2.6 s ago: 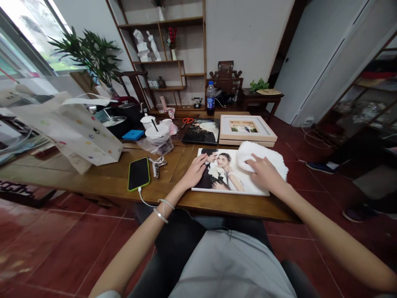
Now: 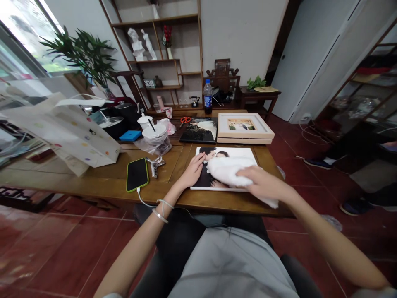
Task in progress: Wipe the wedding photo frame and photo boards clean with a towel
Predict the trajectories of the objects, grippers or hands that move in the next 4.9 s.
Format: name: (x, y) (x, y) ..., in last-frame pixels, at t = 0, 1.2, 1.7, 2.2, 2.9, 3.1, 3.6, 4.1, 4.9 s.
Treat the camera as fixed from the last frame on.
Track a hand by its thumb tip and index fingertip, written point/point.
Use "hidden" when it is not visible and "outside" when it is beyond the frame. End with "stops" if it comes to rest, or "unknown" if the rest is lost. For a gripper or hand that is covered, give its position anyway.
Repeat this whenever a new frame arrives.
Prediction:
white towel: (238, 173) (243, 163) (245, 161) (236, 174) (238, 169) (240, 189) (232, 153) (233, 184) (224, 163)
right hand: (251, 183)/(236, 183) (251, 174)/(237, 170) (248, 175)/(232, 171) (254, 190)/(235, 190) (243, 187)/(228, 185) (252, 209)/(233, 210) (228, 164)/(218, 160) (227, 208)/(216, 199) (214, 178)/(209, 170)

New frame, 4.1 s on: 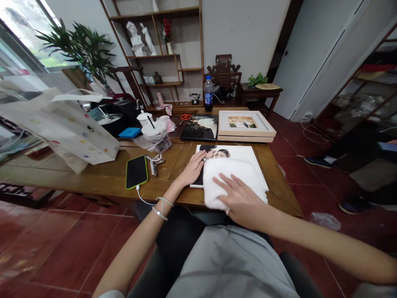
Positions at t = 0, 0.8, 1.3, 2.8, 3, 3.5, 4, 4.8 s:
white towel: (233, 182) (225, 162) (224, 184) (248, 153) (226, 155) (255, 157) (240, 159) (263, 165)
right hand: (227, 207)/(216, 198) (214, 177)/(209, 168) (220, 209)/(210, 203) (246, 162)/(236, 160) (228, 167)/(218, 165) (258, 167)/(246, 164) (234, 171)/(224, 169) (267, 177)/(254, 174)

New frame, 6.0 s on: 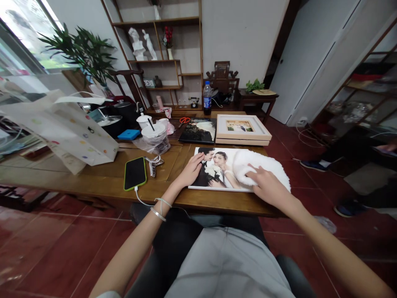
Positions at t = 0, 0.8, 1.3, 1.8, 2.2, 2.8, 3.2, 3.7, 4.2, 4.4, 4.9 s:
white towel: (260, 171) (250, 181) (257, 171) (242, 152) (251, 178) (241, 156) (241, 166) (238, 168) (232, 156) (235, 178) (230, 160)
right hand: (259, 184)/(246, 180) (250, 203)/(237, 200) (262, 186)/(249, 184) (246, 162)/(235, 159) (259, 196)/(241, 194) (242, 165)/(232, 163) (245, 183)/(229, 180) (244, 183)/(228, 180) (232, 169)/(218, 166) (241, 196)/(223, 194) (225, 173)/(217, 169)

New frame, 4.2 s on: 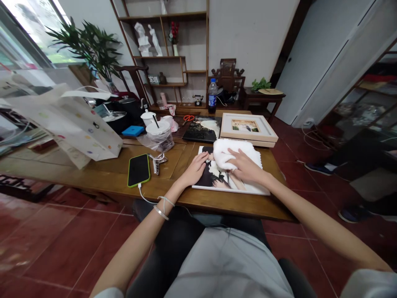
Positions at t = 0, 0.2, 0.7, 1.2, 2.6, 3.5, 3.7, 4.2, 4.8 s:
white towel: (237, 156) (240, 179) (235, 160) (234, 162) (228, 185) (220, 149) (243, 154) (242, 155) (254, 161)
right hand: (236, 170)/(223, 166) (246, 198)/(227, 195) (230, 174)/(221, 169) (221, 173)/(215, 169) (235, 206)/(221, 206) (211, 150)/(208, 152) (236, 153)/(231, 153) (229, 159)/(224, 157) (243, 167)/(236, 164)

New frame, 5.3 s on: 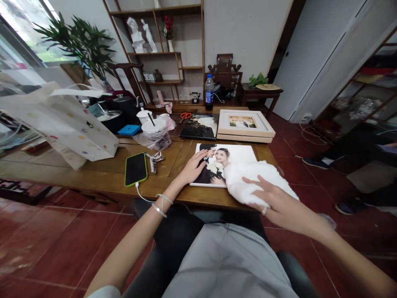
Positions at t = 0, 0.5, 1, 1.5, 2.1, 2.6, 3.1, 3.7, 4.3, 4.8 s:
white towel: (258, 185) (246, 154) (243, 173) (237, 163) (235, 177) (235, 161) (224, 180) (253, 158) (240, 154) (260, 171)
right hand: (252, 203)/(243, 198) (236, 158)/(233, 157) (235, 187)/(230, 184) (236, 178)/(230, 174) (236, 197)/(220, 194) (233, 169)/(222, 166) (217, 202)/(208, 196) (255, 172)/(243, 169) (244, 165)/(232, 163) (267, 190)/(249, 188)

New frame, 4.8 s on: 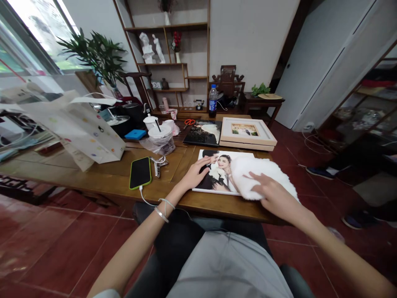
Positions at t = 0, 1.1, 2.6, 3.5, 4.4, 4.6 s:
white towel: (262, 179) (250, 190) (237, 159) (239, 180) (236, 190) (237, 181)
right hand: (269, 198)/(250, 196) (258, 210)/(240, 206) (232, 166)/(226, 165) (240, 194)/(226, 189) (237, 211)/(221, 206) (235, 194)/(224, 190)

